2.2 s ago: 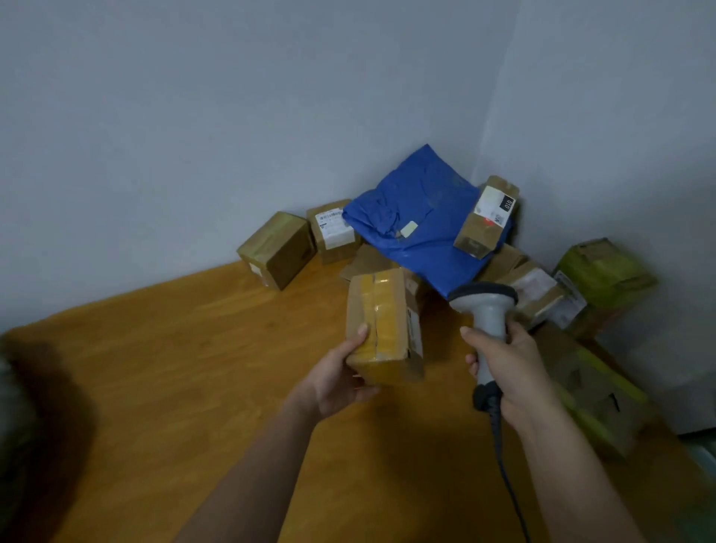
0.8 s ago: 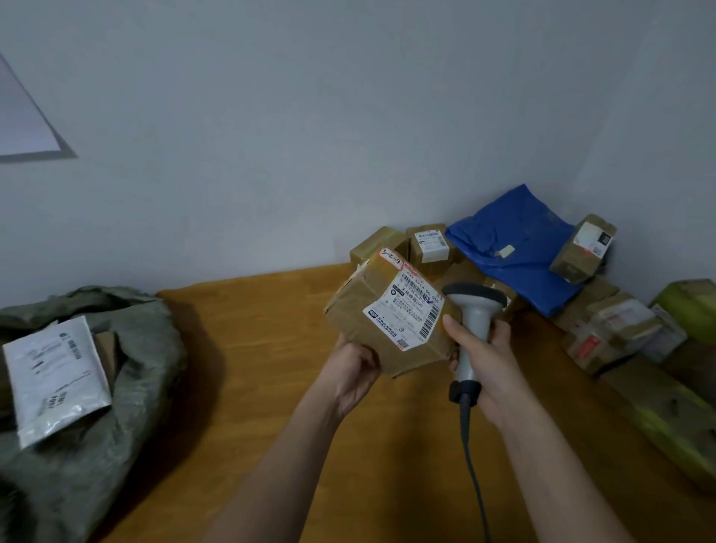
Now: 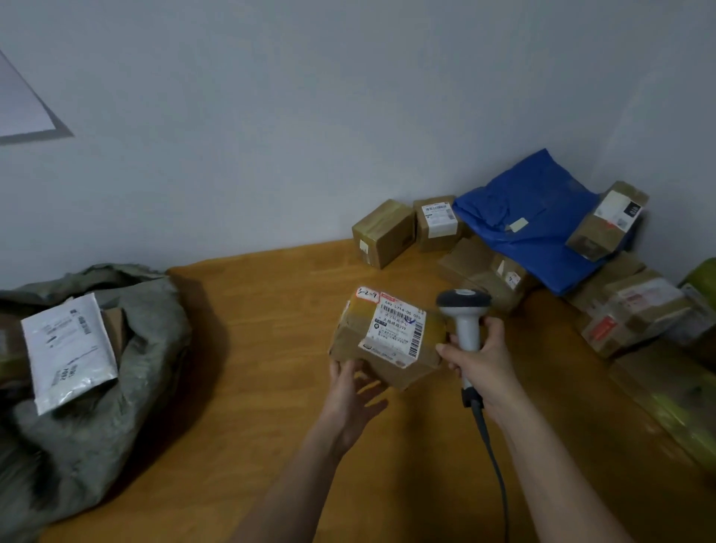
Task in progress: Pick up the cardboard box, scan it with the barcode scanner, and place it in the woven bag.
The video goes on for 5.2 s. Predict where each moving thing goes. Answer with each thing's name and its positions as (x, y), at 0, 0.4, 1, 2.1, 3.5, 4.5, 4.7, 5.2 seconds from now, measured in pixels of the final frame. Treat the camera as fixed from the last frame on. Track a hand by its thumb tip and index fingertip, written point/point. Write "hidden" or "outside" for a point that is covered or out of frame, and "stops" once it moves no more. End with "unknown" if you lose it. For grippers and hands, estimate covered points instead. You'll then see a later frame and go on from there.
gray barcode scanner: (467, 325) (433, 368) (420, 356) (397, 359) (168, 369) (418, 256) (433, 265) (378, 361)
cardboard box with orange tape: (387, 337) (367, 396) (371, 392) (330, 367) (69, 441) hidden hidden (79, 432)
brown cardboard box with large white label: (384, 233) (384, 233) (384, 233) (384, 233) (384, 233) (387, 227) (379, 235) (322, 365)
left hand: (365, 357)/(358, 348) (352, 424)/(343, 426) (350, 393)/(336, 382) (311, 398)/(295, 371) (88, 404)/(79, 384) (386, 243)/(356, 214) (376, 262)/(349, 231) (291, 419)/(287, 354)
right hand: (436, 349)/(466, 318) (418, 389)/(436, 359) (414, 339)/(407, 357) (367, 350)/(367, 363) (143, 380)/(151, 372) (398, 262)/(403, 256) (411, 269)/(418, 264) (353, 365)/(361, 364)

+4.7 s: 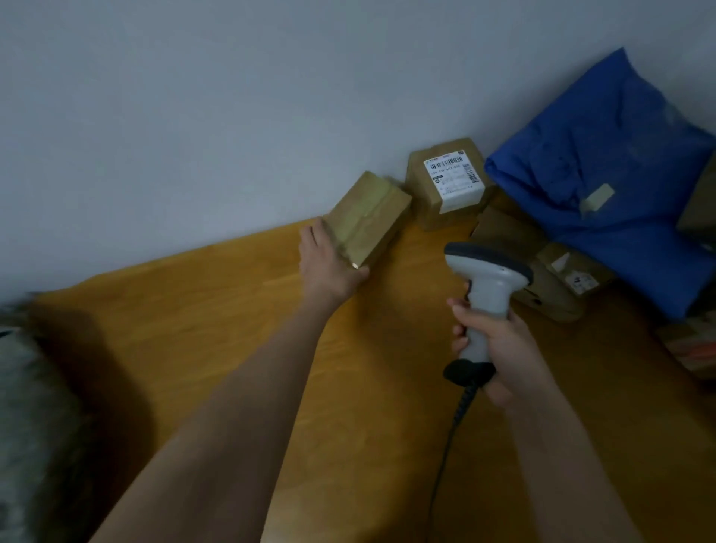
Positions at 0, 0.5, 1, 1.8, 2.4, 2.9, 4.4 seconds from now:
gray barcode scanner: (487, 298) (423, 502) outside outside outside outside hidden
brown cardboard box with large white label: (366, 218) (313, 465) outside outside outside outside outside
left hand: (369, 268)/(317, 219) outside/(256, 475) outside outside outside outside outside
right hand: (448, 308)/(455, 293) (379, 512)/(390, 499) outside outside/(371, 541) outside/(342, 533) outside unknown

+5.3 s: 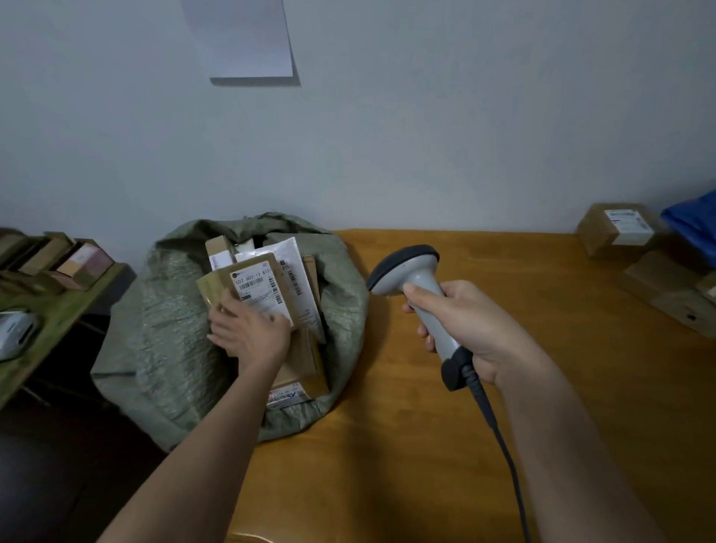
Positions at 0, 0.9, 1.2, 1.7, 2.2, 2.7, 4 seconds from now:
gray barcode scanner: (423, 300) outside outside outside outside outside (595, 379)
brown cardboard box with large white label: (251, 293) (267, 309) stops
flat cardboard box with yellow tape: outside outside outside outside outside outside (527, 408)
left hand: (275, 320)/(225, 296) (525, 314)/(529, 306) outside outside outside outside (458, 385)/(444, 399)
right hand: (403, 284)/(402, 309) outside/(698, 339) outside outside outside outside (588, 394)/(582, 378)

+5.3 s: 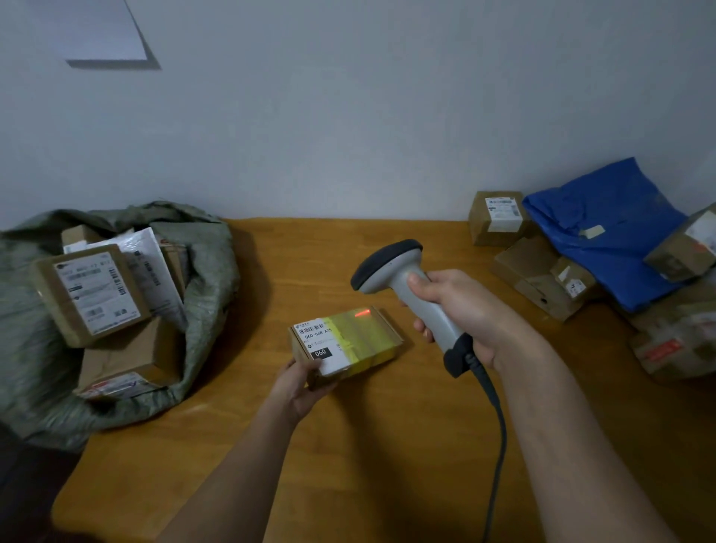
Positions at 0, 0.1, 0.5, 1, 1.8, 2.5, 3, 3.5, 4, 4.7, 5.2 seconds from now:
gray barcode scanner: (411, 291) (411, 289) (428, 275) (381, 264) (158, 244) (54, 238) (218, 304) (210, 290) (85, 153) (41, 97) (212, 228)
flat cardboard box with yellow tape: (347, 344) (344, 342) (344, 337) (317, 321) (31, 253) outside outside stops
green woven bag: (114, 316) (114, 316) (114, 316) (114, 316) (114, 316) (87, 328) (113, 325) (119, 323) (76, 295) (55, 284) (118, 314)
left hand: (324, 370)/(311, 357) (322, 369)/(311, 355) (321, 365)/(309, 350) (292, 352)/(277, 334) outside/(27, 246) outside outside outside outside outside outside
right hand: (401, 274)/(397, 295) (403, 274)/(398, 296) (420, 256)/(409, 284) (373, 244)/(365, 276) (128, 243)/(148, 249) outside/(61, 242) (187, 313)/(223, 307) (177, 304)/(221, 293) (75, 171)/(88, 151) (26, 127)/(54, 106) (187, 241)/(223, 228)

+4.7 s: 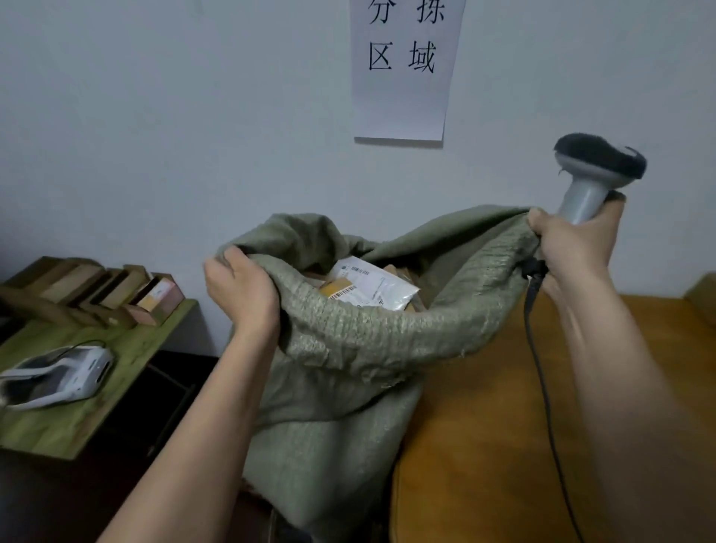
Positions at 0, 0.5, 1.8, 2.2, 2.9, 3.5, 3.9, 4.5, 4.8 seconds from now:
gray barcode scanner: (587, 190) (590, 309) outside outside outside outside outside outside outside
green woven bag: (352, 347) (382, 379) (468, 371) stops
left hand: (230, 259)/(244, 264) (335, 325)/(343, 341) (690, 424)/(659, 398) outside outside outside outside outside outside
right hand: (532, 213)/(573, 197) (560, 320)/(591, 308) outside outside outside outside outside outside outside

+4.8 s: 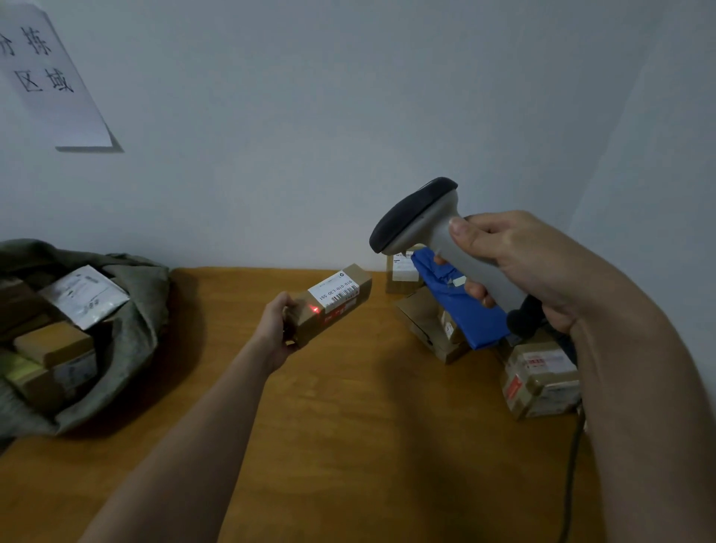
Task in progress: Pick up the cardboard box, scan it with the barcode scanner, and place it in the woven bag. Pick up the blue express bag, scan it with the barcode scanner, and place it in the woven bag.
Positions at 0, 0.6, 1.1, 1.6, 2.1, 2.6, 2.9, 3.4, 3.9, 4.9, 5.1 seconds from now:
gray barcode scanner: (444, 241) (263, 251) (166, 281) (359, 275) (570, 314) (578, 310) (503, 296) (357, 340) (352, 355) (360, 354) (362, 353)
small narrow cardboard box: (329, 303) (208, 293) (35, 297) (80, 306) stops
blue express bag: (464, 305) (464, 305) (464, 305) (464, 305) (483, 265) (492, 244) (387, 246) (291, 369) (290, 393) (324, 392) (325, 392)
left hand: (298, 305)/(310, 310) (183, 298)/(194, 303) (65, 305)/(16, 318) (283, 282)/(273, 268) (473, 340)/(494, 304) (430, 278)/(444, 254) (334, 267)/(338, 262) (245, 424)/(248, 421) (254, 412)/(240, 417) (283, 427)/(276, 429) (291, 418)/(276, 421)
right hand: (445, 216)/(432, 245) (254, 225)/(253, 258) (158, 263)/(162, 282) (358, 255)/(354, 278) (574, 291)/(557, 308) (585, 288)/(563, 302) (507, 273)/(491, 290) (358, 318)/(351, 336) (350, 335)/(347, 353) (361, 335)/(353, 354) (363, 334)/(354, 352)

